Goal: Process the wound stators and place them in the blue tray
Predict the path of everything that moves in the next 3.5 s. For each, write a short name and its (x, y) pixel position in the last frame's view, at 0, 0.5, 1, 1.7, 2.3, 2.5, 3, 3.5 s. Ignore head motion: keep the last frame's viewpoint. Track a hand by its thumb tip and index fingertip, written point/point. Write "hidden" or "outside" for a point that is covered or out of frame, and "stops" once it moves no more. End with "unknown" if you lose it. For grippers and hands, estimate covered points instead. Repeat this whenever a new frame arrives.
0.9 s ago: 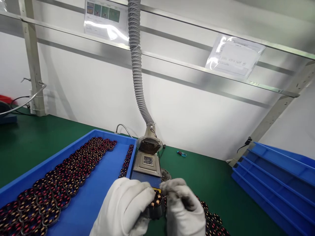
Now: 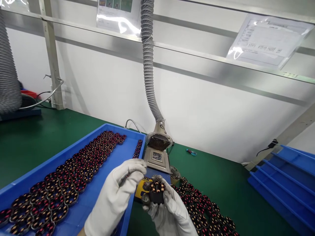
wound stator with copper coils: (157, 191) (154, 195) (151, 191) (151, 193) (153, 195) (153, 197) (154, 189) (160, 195)
left hand: (140, 175)/(147, 173) (154, 215)/(167, 190) (145, 184)/(151, 174) (143, 181)/(148, 186) (158, 205)/(163, 191) (140, 178)/(142, 180) (142, 196)/(145, 199) (142, 171)/(145, 169)
right hand: (159, 190)/(153, 177) (162, 193)/(152, 177) (155, 191)/(147, 181) (157, 193)/(150, 182) (162, 192)/(153, 184) (163, 196)/(147, 184) (157, 189)/(156, 178) (153, 194)/(164, 196)

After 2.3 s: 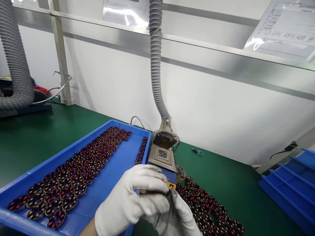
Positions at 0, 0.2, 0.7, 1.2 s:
wound stator with copper coils: (162, 195) (162, 196) (164, 189) (169, 194)
left hand: (168, 205)/(173, 191) (148, 176)/(150, 178) (151, 195)/(155, 198) (150, 169)/(154, 167)
right hand: (172, 192)/(161, 183) (174, 197)/(156, 183) (166, 188)/(164, 177) (161, 192)/(174, 196)

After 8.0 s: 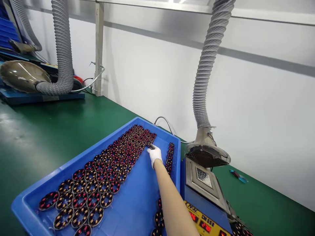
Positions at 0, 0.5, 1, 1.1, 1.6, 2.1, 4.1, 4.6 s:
right hand: (147, 147)/(147, 146) (179, 223)/(170, 209) outside outside unknown

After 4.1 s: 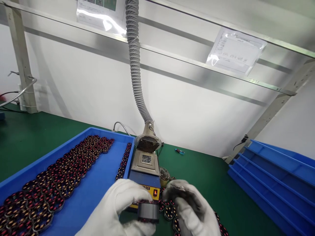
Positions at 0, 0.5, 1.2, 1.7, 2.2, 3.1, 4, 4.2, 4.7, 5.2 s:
wound stator with red coils: (148, 210) (151, 206) (147, 194) (146, 193) (139, 197) (139, 194) (141, 198) (143, 196) (144, 197) (145, 201)
left hand: (143, 213)/(149, 203) (144, 205)/(149, 205) (141, 195)/(148, 184) (133, 191)/(139, 177) (133, 188)/(138, 189) (134, 188)/(140, 192) (124, 181)/(126, 178) (130, 200)/(139, 195) (128, 192)/(135, 186) (144, 185)/(149, 180)

